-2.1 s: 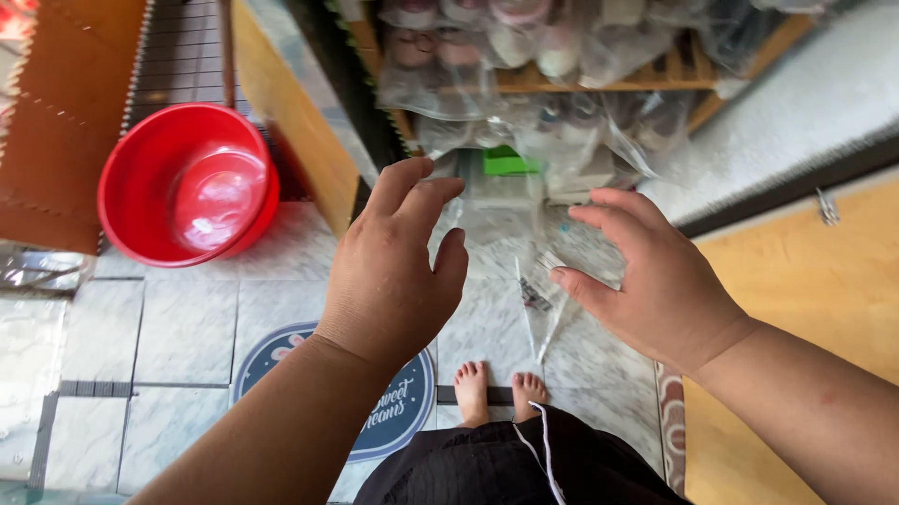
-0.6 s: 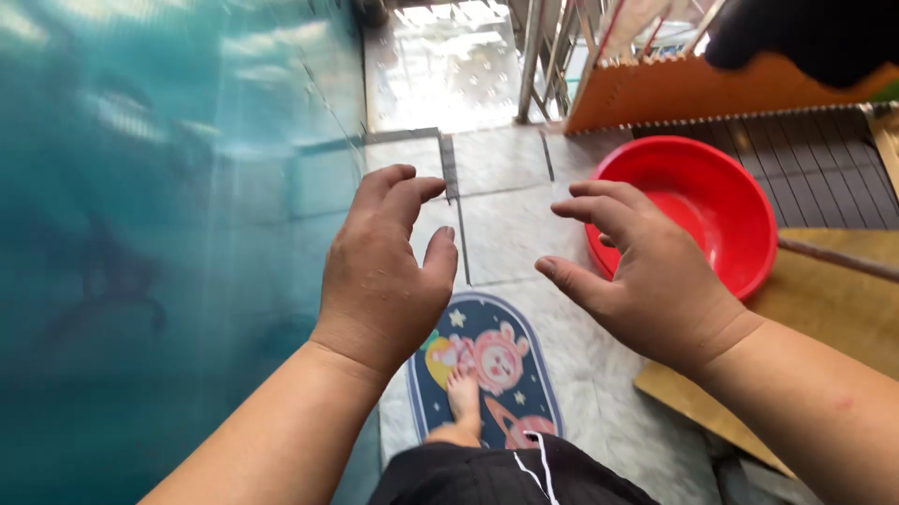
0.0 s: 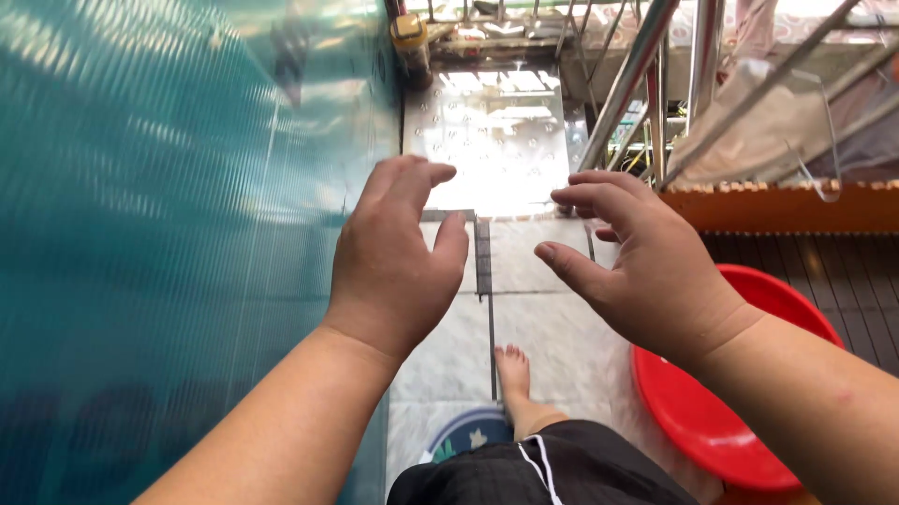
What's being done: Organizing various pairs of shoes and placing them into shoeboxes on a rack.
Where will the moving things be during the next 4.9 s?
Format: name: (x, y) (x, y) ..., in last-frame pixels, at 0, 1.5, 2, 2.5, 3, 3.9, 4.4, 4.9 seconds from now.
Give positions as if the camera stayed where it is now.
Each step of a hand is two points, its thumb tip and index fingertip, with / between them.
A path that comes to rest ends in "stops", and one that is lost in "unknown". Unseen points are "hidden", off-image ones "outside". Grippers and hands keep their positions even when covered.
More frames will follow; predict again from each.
grey mesh slip-on sneaker: hidden hidden hidden (543, 8) (543, 8) (543, 53) (541, 74) (546, 37)
left hand: (458, 219)/(449, 177) outside outside outside (522, 13)/(525, 6) (483, 107)/(482, 104) (453, 184)/(449, 185) (528, 38)/(524, 36)
right hand: (544, 254)/(557, 198) outside outside outside (540, 14)/(545, 6) (555, 12)/(561, 2) stops

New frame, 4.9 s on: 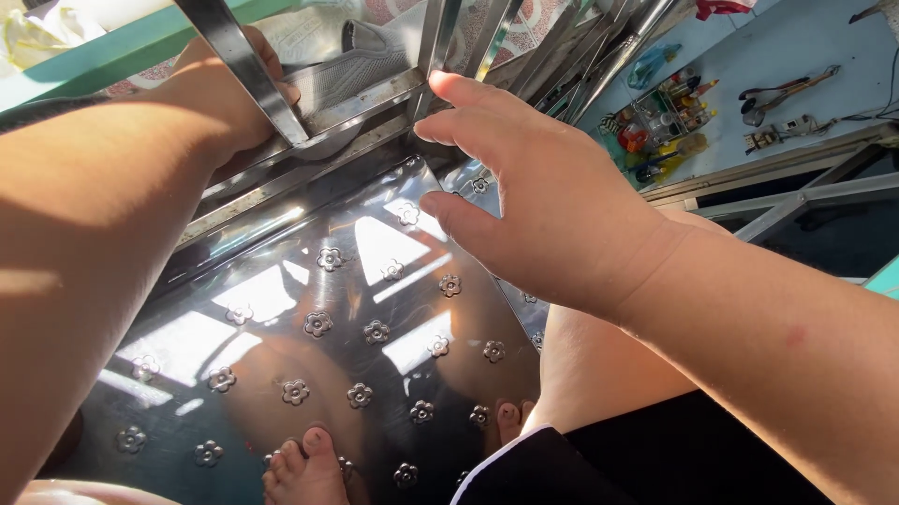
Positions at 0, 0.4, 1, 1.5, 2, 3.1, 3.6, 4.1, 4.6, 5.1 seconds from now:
grey mesh slip-on sneaker: (344, 73) (234, 59) (175, 152) (180, 169) (201, 174) hidden hidden hidden hidden hidden
grey mesh slip-on sneaker: (34, 149) (34, 149) (34, 149) (69, 146) outside hidden hidden hidden hidden hidden
left hand: (292, 96)/(271, 88) outside (194, 214)/(161, 239) (32, 233)/(46, 162) outside unknown
right hand: (435, 205)/(428, 125) (340, 229)/(322, 136) (241, 245)/(258, 74) (255, 272)/(272, 165) (266, 257)/(285, 157) unknown

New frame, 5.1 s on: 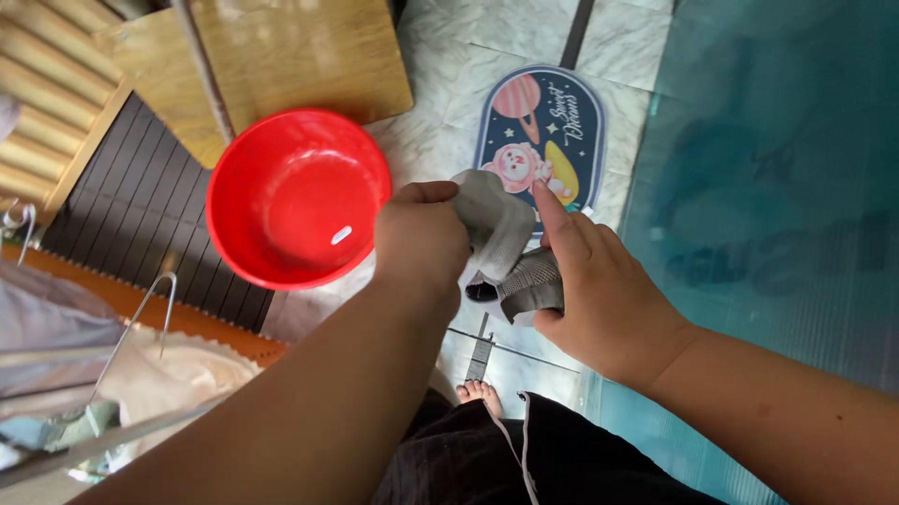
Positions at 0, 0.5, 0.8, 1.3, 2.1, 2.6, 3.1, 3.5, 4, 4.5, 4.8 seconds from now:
grey mesh slip-on sneaker: (523, 285) (549, 25) outside outside outside outside outside outside outside outside outside
grey mesh slip-on sneaker: (489, 224) (527, 6) outside outside outside outside outside outside outside outside outside
left hand: (447, 214)/(460, 187) (511, 12)/(526, 5) outside outside outside outside outside outside outside outside outside
right hand: (538, 318)/(537, 189) (560, 101)/outside outside outside outside outside outside outside outside outside outside

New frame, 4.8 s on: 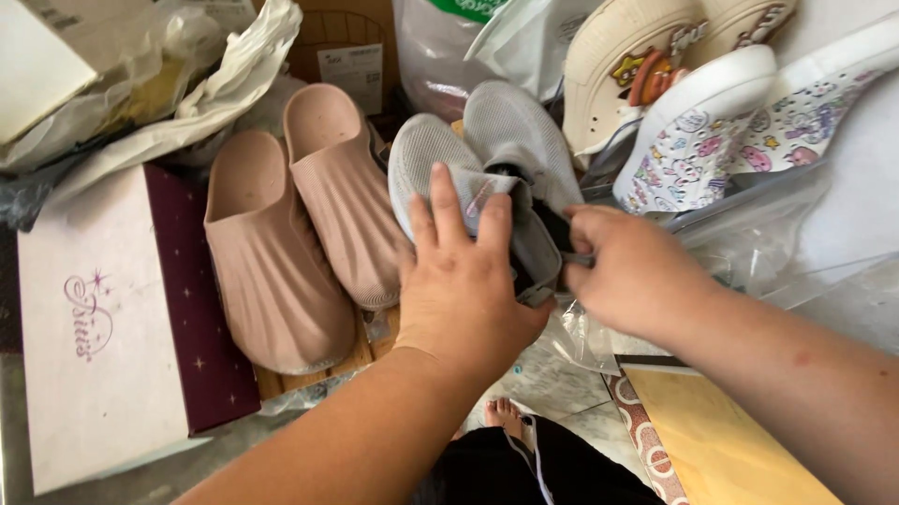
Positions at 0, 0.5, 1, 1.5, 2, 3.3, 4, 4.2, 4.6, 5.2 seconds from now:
grey mesh slip-on sneaker: (527, 161) (530, 159) (522, 160) (522, 162) (510, 165) (496, 172) (498, 187) stops
grey mesh slip-on sneaker: (457, 189) (455, 182) (448, 215) (454, 208) (435, 220) (423, 230) (417, 239) stops
pair of pink slide sandals: (309, 231) (309, 231) (309, 231) (324, 247) (324, 291) (313, 276) (311, 282) (307, 281) (316, 275) (318, 277)
left hand: (544, 305)/(499, 180) (510, 290)/(487, 212) (375, 182)/(315, 134) (350, 175)/(306, 171) (369, 223)/(328, 201) (301, 191)/(284, 167) (286, 226)/(276, 205) (284, 220)/(280, 200) (283, 216)/(284, 192) (288, 231)/(296, 194)
right hand: (572, 269)/(579, 248) (562, 266)/(585, 262) (519, 297)/(488, 218) (495, 321)/(502, 284) (483, 309)/(487, 274) (465, 314)/(488, 264) (461, 321)/(487, 280) (464, 323)/(491, 279) (467, 327)/(490, 283) (467, 327)/(483, 280)

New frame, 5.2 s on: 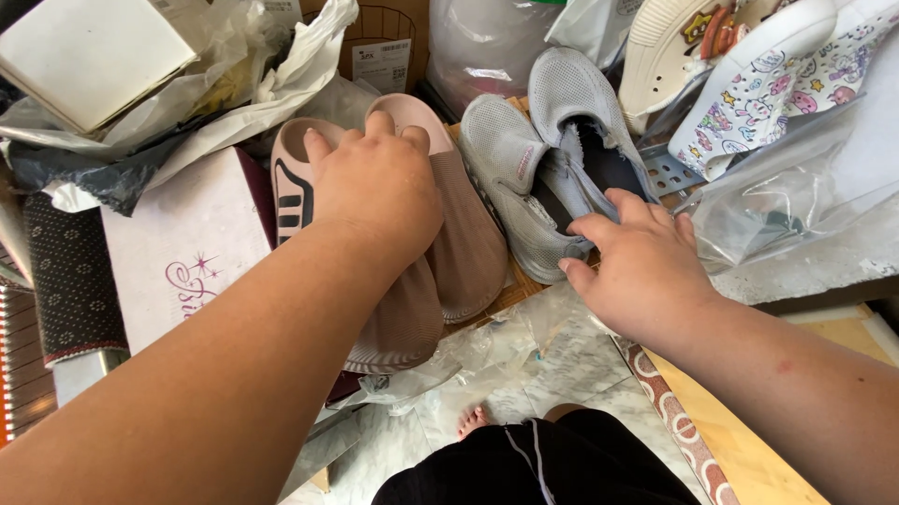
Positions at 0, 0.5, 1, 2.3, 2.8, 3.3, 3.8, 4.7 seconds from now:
grey mesh slip-on sneaker: (590, 133) (587, 127) (590, 127) (750, 324) outside outside outside outside
grey mesh slip-on sneaker: (520, 185) (520, 185) (518, 157) (639, 348) outside outside outside outside
pair of pink slide sandals: (414, 238) (392, 236) (445, 347) (445, 347) (445, 347) (445, 347) (445, 347) (384, 256)
left hand: (404, 185)/(401, 153) (447, 184)/(442, 147) (581, 257)/(589, 205) (734, 416)/(752, 349) outside outside outside outside
right hand: (569, 267)/(573, 225) (573, 264)/(578, 226) (635, 253)/(626, 204) (773, 423)/(790, 402) outside outside outside (342, 276)/(358, 169)

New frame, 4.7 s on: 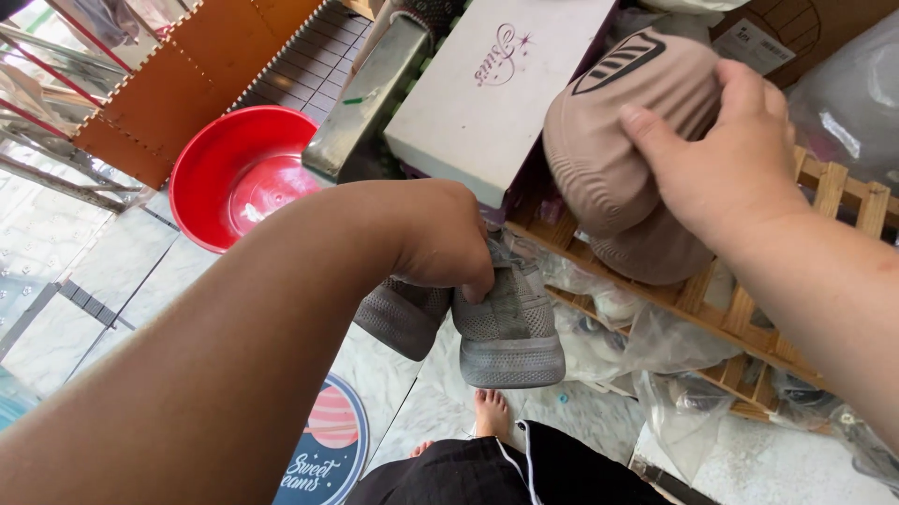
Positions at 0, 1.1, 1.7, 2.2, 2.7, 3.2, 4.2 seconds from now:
grey mesh slip-on sneaker: (506, 320) (524, 294) (409, 281) (399, 277) (394, 286) (424, 303) (469, 289)
grey mesh slip-on sneaker: (405, 316) (430, 275) (318, 273) (309, 266) (307, 269) (343, 284) (383, 290)
pair of pink slide sandals: (646, 154) (756, 241) (755, 213) stops
white and purple shoebox: (499, 84) (499, 84) (504, 66) (512, 77) (517, 82) (559, 123) (576, 125)
left hand: (471, 299)/(455, 277) (493, 272)/(484, 260) (371, 262)/(385, 252) (359, 260)/(377, 253) (357, 264)/(374, 255) (390, 282)/(404, 272) (458, 279)/(431, 255)
right hand: (631, 122)/(727, 65) (727, 201)/(797, 189) (483, 193)/(486, 131) (501, 150)/(507, 176) (515, 140)/(507, 173) (590, 189)/(568, 200) (507, 254)/(546, 144)

